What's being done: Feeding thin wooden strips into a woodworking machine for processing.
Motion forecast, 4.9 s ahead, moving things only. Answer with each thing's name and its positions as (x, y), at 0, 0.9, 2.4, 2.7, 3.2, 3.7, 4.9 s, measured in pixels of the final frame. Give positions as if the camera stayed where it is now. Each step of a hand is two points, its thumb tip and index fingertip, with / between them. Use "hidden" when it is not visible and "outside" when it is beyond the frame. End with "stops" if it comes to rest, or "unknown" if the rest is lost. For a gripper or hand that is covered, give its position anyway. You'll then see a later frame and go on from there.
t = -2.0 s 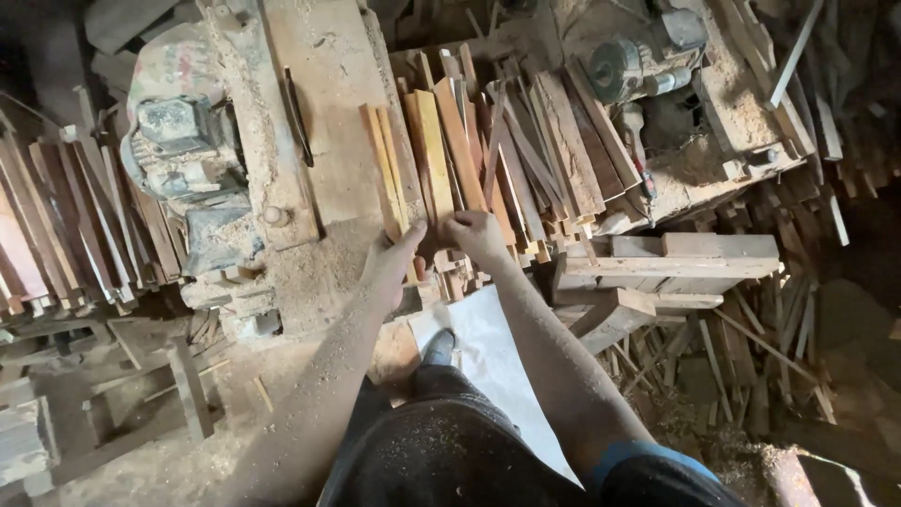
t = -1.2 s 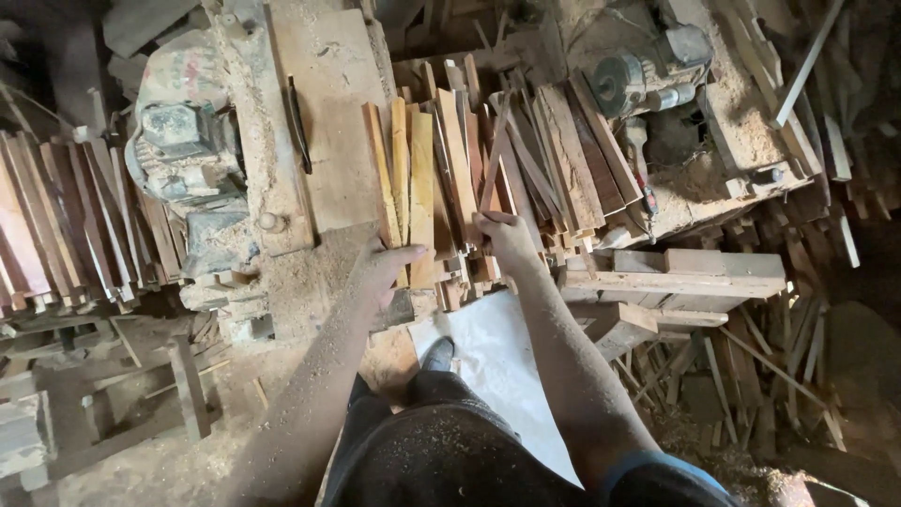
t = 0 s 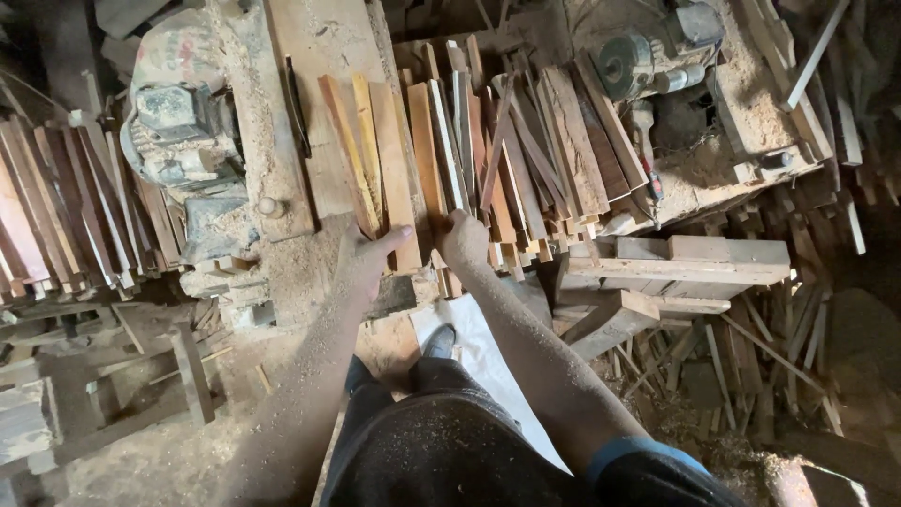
bundle of thin wooden strips: (356, 158) (366, 138) (399, 153) (400, 164) (413, 142) (421, 146) hidden
yellow wooden slat: (394, 176) (402, 153) (431, 172) (434, 175) (435, 163) (435, 154) hidden
light orange wooden slat: (427, 158) (430, 148) (459, 160) (457, 170) (461, 167) (458, 161) (338, 232)
left hand: (405, 243)/(378, 222) (418, 227)/(379, 189) (425, 225)/(415, 211) (430, 221)/(419, 207) (441, 232)/(428, 218) (457, 232)/(434, 203) (348, 299)/(352, 294)
right hand: (438, 225)/(447, 225) (430, 229)/(435, 228) (466, 216)/(465, 209) (467, 214)/(467, 212) (472, 212)/(477, 204) (468, 217)/(463, 207) (353, 231)/(359, 221)

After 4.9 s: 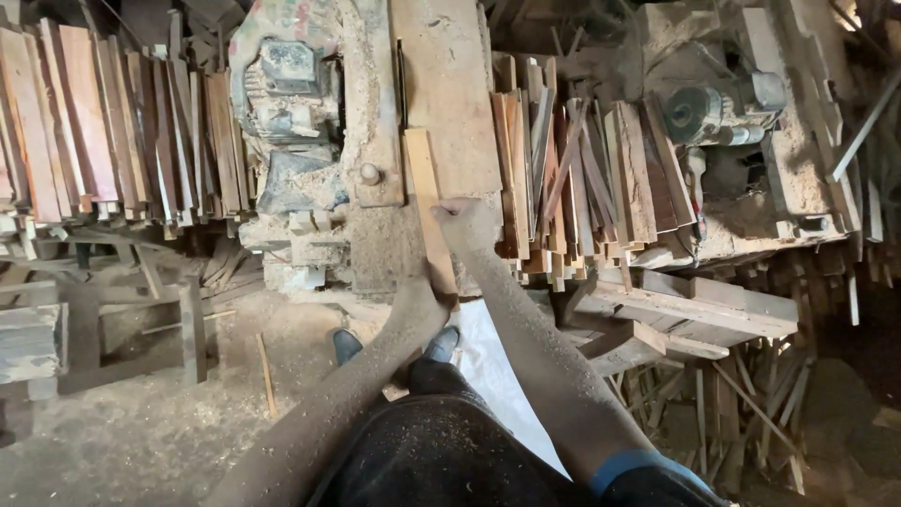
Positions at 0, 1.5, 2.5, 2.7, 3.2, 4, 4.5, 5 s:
light orange wooden slat: (429, 208) (410, 151) (422, 226) (436, 217) (426, 220) (411, 168) (411, 124) (412, 104)
left hand: (441, 271)/(432, 269) (419, 265)/(409, 207) (428, 278)/(424, 288) (406, 225)/(421, 260) (433, 295)/(420, 263) (418, 273)/(411, 219) (412, 221)/(407, 172) (417, 189)/(413, 154)
right hand: (434, 212)/(439, 204) (411, 191)/(420, 183) (439, 243)/(430, 228) (434, 210)/(428, 195) (421, 211)/(423, 222) (412, 198)/(414, 188) (412, 177)/(416, 169) (412, 149)/(416, 145)

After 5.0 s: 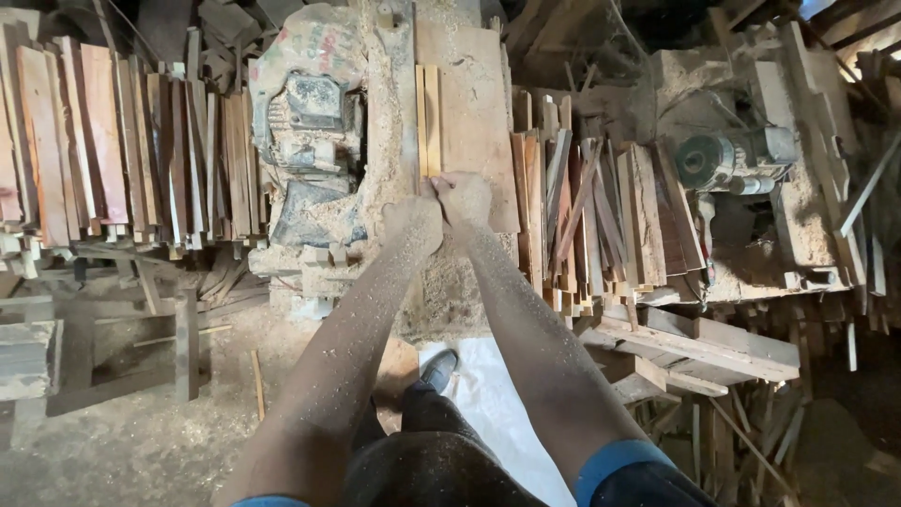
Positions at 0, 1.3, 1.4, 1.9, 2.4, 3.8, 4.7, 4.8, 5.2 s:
light orange wooden slat: (429, 134) (218, 167) (211, 169) (216, 153) stops
tan and reddish-brown wooden slat: hidden hidden hidden hidden hidden (535, 198) (423, 235) stops
left hand: (430, 219)/(427, 184) (216, 239)/(202, 222) (207, 233)/(191, 218) (216, 223)/(207, 210) (335, 223)/(338, 207) (521, 245)/(516, 226) (441, 312)/(416, 300) (448, 333)/(414, 279) (417, 338)/(421, 288)
right hand: (428, 180)/(432, 175) (218, 211)/(237, 202) (213, 213)/(230, 204) (226, 196)/(232, 183) (333, 197)/(333, 177) (530, 228)/(526, 231) (420, 228)/(425, 222) (419, 227)/(424, 220) (415, 217)/(422, 210)

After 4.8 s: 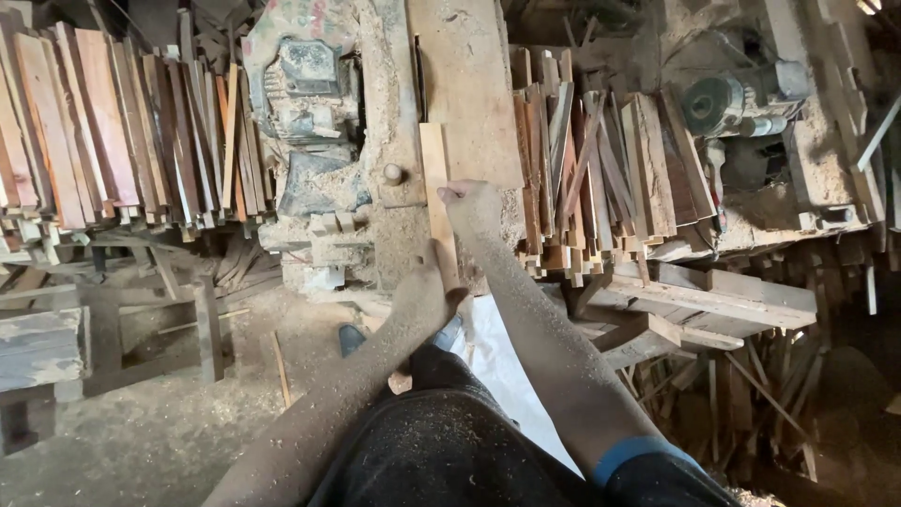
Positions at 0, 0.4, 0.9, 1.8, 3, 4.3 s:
tan and reddish-brown wooden slat: (439, 204) (439, 201) (434, 170) (431, 129) (459, 192) (437, 199)
left hand: (469, 295)/(433, 244) (439, 303)/(440, 254) (437, 272)/(439, 233) (432, 232)/(435, 200) (445, 221)/(447, 237) (440, 303)/(434, 252)
right hand: (434, 193)/(439, 186) (430, 183)/(436, 176) (446, 214)/(448, 205) (437, 181)/(438, 171) (459, 199)/(458, 181) (425, 196)/(436, 186)

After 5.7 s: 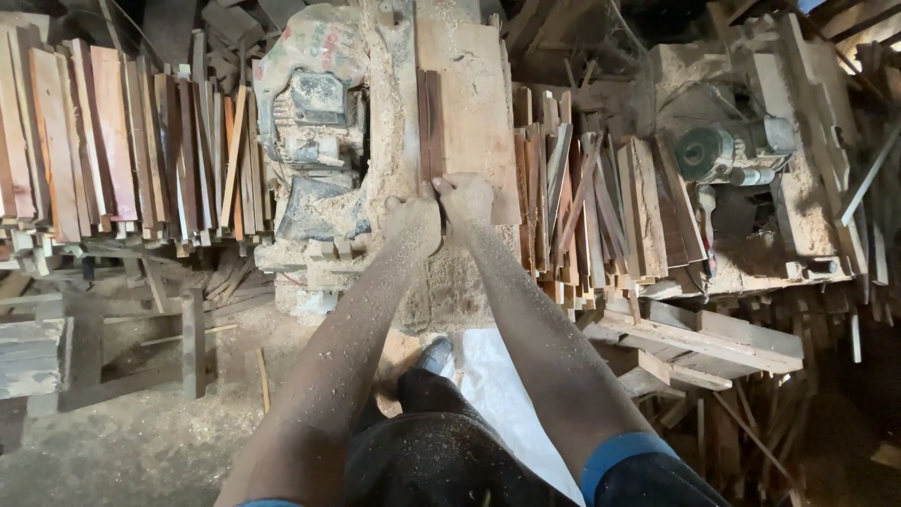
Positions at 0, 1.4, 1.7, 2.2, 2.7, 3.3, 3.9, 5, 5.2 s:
tan and reddish-brown wooden slat: (431, 138) (243, 158) (210, 155) (198, 162) hidden hidden hidden hidden hidden
left hand: (434, 222)/(429, 187) (261, 236)/(247, 213) (213, 220)/(200, 205) (205, 214)/(189, 198) (363, 194)/(358, 170) (525, 225)/(515, 202) (522, 222)/(515, 201) (553, 236)/(549, 221) (544, 218)/(552, 213)
right hand: (431, 185)/(438, 180) (258, 204)/(268, 189) (235, 202)/(249, 194) (220, 193)/(226, 181) (366, 172)/(375, 151) (524, 220)/(525, 217) (530, 220)/(526, 223) (577, 195)/(564, 200) (539, 228)/(537, 222)

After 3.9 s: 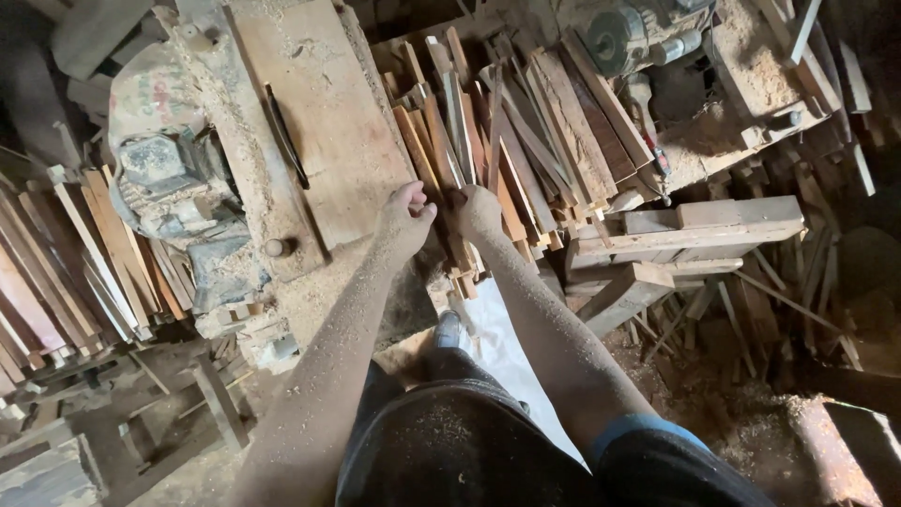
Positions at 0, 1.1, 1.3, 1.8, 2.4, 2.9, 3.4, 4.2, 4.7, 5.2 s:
yellow wooden slat: hidden (433, 182) (433, 182) (433, 182) (433, 182) (433, 182) (438, 188) (484, 168) (423, 205) (330, 286)
thin brown and yellow wooden strip: hidden (450, 139) (427, 148) (393, 150) (399, 162) (409, 168) (390, 159) (431, 148) hidden hidden
thin brown and yellow wooden strip: hidden hidden hidden hidden (454, 153) (438, 167) (409, 165) (444, 143) hidden hidden
left hand: (435, 207)/(422, 185) (459, 218)/(454, 200) (436, 207)/(445, 197) (416, 216)/(413, 206) (413, 228)/(410, 217) (424, 228)/(413, 218) (409, 214)/(399, 203) (472, 210)/(434, 182) (429, 228)/(417, 212) (366, 301)/(359, 288)
right hand: (454, 193)/(454, 197) (473, 161)/(466, 170) (458, 204)/(456, 198) (441, 229)/(447, 221) (464, 211)/(462, 213) (434, 222)/(442, 227) (443, 232)/(454, 221) (486, 195)/(488, 190) (442, 228)/(446, 218) (372, 241)/(377, 231)

